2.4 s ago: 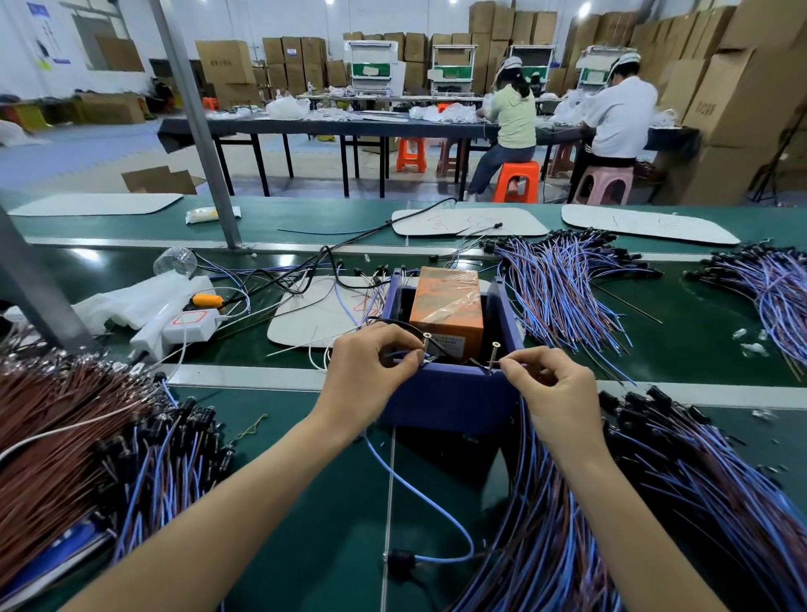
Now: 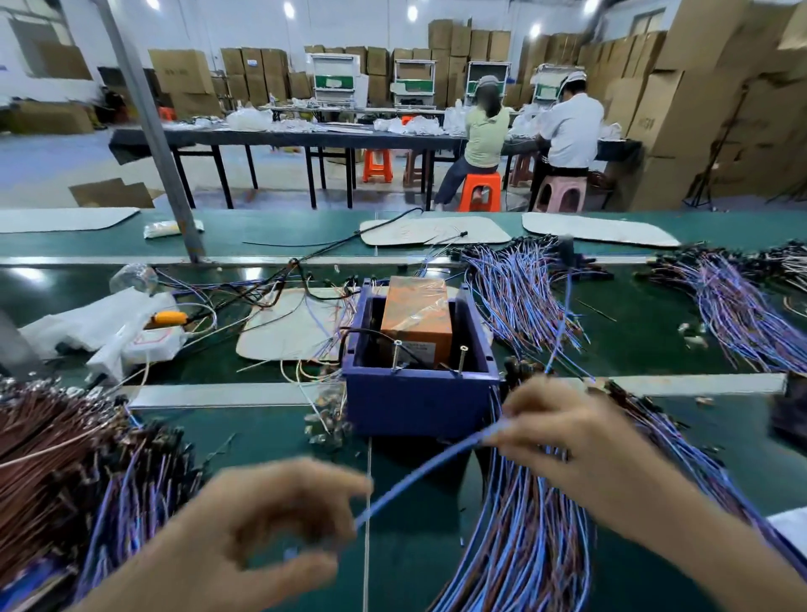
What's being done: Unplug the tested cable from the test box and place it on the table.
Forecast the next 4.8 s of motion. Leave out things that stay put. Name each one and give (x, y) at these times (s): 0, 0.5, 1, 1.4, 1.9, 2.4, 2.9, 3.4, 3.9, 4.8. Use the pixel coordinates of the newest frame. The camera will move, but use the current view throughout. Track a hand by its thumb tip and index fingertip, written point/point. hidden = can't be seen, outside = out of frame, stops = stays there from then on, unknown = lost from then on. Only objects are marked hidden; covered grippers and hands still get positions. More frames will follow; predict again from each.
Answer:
blue and brown cable with black socket: (422, 469) (431, 563) hidden hidden hidden hidden hidden hidden hidden hidden
blue and brown cable with black socket: hidden hidden hidden (294, 452) (458, 469) (444, 524) (453, 523) (444, 512) (401, 510) (396, 505)
right hand: (498, 448)/(483, 429) (387, 585)/(396, 559) (307, 524)/(292, 572) (300, 468)/(239, 542) (614, 299)/(575, 300) (464, 346)/(438, 357) (452, 359)/(453, 371) (488, 350)/(493, 349) (473, 366)/(471, 375) (432, 370)/(420, 382)

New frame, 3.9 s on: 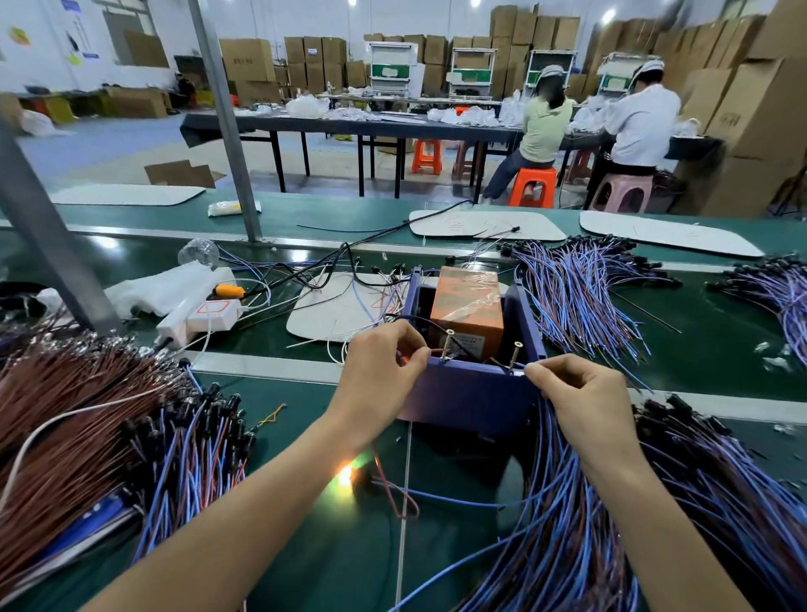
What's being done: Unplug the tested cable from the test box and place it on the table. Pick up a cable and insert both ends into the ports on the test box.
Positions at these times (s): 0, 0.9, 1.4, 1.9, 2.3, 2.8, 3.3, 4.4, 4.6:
blue and brown cable with black socket: (441, 500) (446, 493) (392, 333) hidden hidden hidden hidden hidden hidden
blue and brown cable with black socket: hidden hidden hidden hidden hidden (303, 462) (590, 465) (524, 455) (479, 536)
left hand: (427, 346)/(430, 353) (482, 353)/(496, 365) unknown
right hand: (525, 363)/(523, 373) (493, 361)/(475, 373) (486, 432)/(476, 436) (581, 467)/(541, 445) (514, 472)/(494, 468) (461, 444)/(413, 523) (684, 267)/(670, 289) (559, 334)/(539, 316) (540, 354)/(533, 358)

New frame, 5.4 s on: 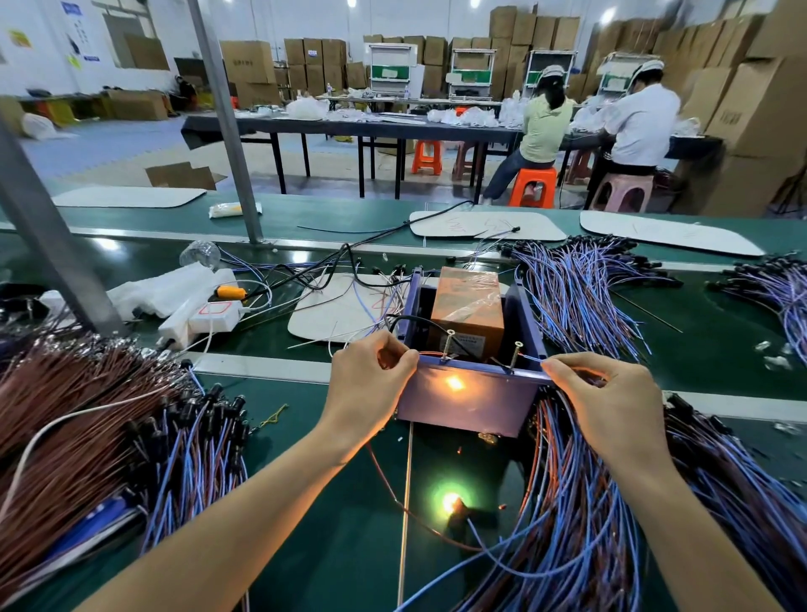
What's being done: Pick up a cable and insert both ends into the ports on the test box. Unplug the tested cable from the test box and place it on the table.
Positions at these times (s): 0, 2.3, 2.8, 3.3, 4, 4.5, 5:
blue and brown cable with black socket: hidden (519, 463) (552, 465) (519, 499) (437, 531) stops
right hand: (546, 359)/(544, 361) (478, 339)/(429, 352) (659, 289)/(587, 348) (508, 373)/(492, 410) (538, 371)/(540, 374) stops

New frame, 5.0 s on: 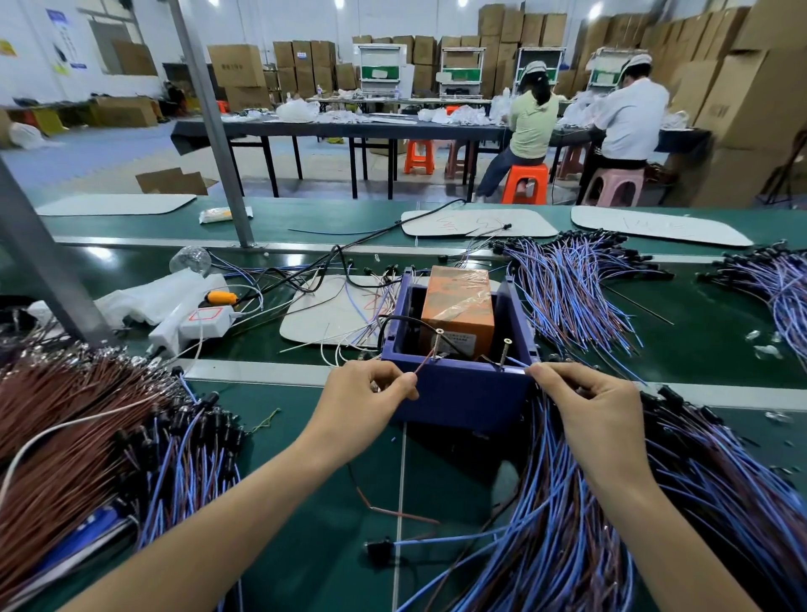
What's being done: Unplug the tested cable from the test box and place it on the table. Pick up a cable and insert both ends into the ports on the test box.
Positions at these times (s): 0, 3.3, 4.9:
blue and brown cable with black socket: hidden (501, 442) (411, 512)
left hand: (413, 371)/(415, 400) (491, 486)/(525, 436) (417, 368)/(428, 403)
right hand: (530, 362)/(531, 363) (592, 292)/(505, 312) (528, 359)/(524, 364)

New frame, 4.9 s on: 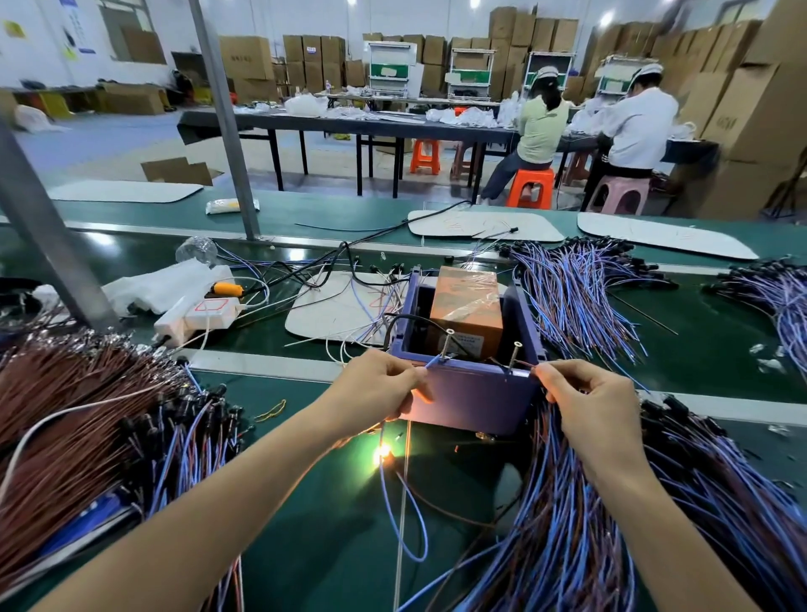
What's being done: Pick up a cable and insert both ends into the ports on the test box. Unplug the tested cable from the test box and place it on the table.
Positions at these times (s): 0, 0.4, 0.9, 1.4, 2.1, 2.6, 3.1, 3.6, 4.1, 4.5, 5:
blue and brown cable with black socket: (416, 511) (449, 504) (390, 325) (498, 503) stops
blue and brown cable with black socket: hidden hidden hidden hidden (380, 453) (543, 452) (551, 455) (493, 448) (517, 455) (514, 462) (516, 466)
left hand: (426, 367)/(436, 402) (460, 379)/(482, 382) unknown
right hand: (537, 363)/(533, 368) (486, 376)/(493, 373) (492, 409)/(494, 397) (593, 474)/(554, 419) (427, 436)/(338, 492) unknown

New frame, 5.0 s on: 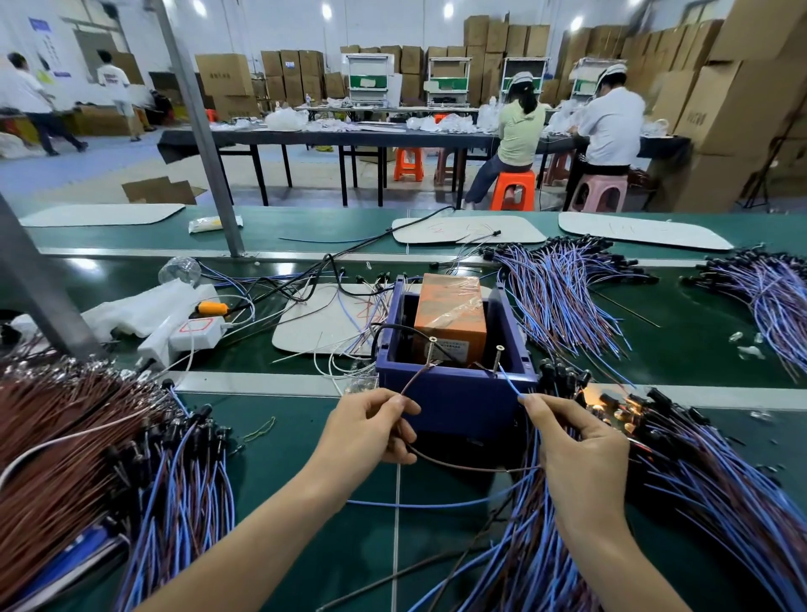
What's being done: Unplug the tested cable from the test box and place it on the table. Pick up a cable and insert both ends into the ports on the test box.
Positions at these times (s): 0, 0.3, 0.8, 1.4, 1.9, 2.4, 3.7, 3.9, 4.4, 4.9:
blue and brown cable with black socket: (504, 469) (504, 471) (475, 464) hidden hidden hidden hidden hidden hidden hidden
blue and brown cable with black socket: hidden hidden hidden hidden hidden hidden (490, 491) (446, 564) (440, 555) (428, 535)
bundle of blue and brown cables: (530, 549) (530, 549) (530, 549) (530, 549) (558, 595) outside (566, 607) stops
left hand: (398, 396)/(420, 412) (398, 395)/(420, 409) (430, 425)/(448, 427) (402, 610)/outside outside/(532, 567) (307, 523)/(298, 457) (381, 542)/(420, 526) (453, 412)/(471, 393) (433, 393)/(449, 398) (418, 378)/(430, 388)
right hand: (526, 394)/(517, 399) (517, 397)/(513, 394) (459, 482)/(470, 469) (564, 456)/(565, 425) (507, 461)/(581, 421) (506, 475)/(580, 420) (611, 394)/(574, 383) (463, 426)/(438, 441) (489, 437)/(467, 441) (482, 418)/(463, 425)

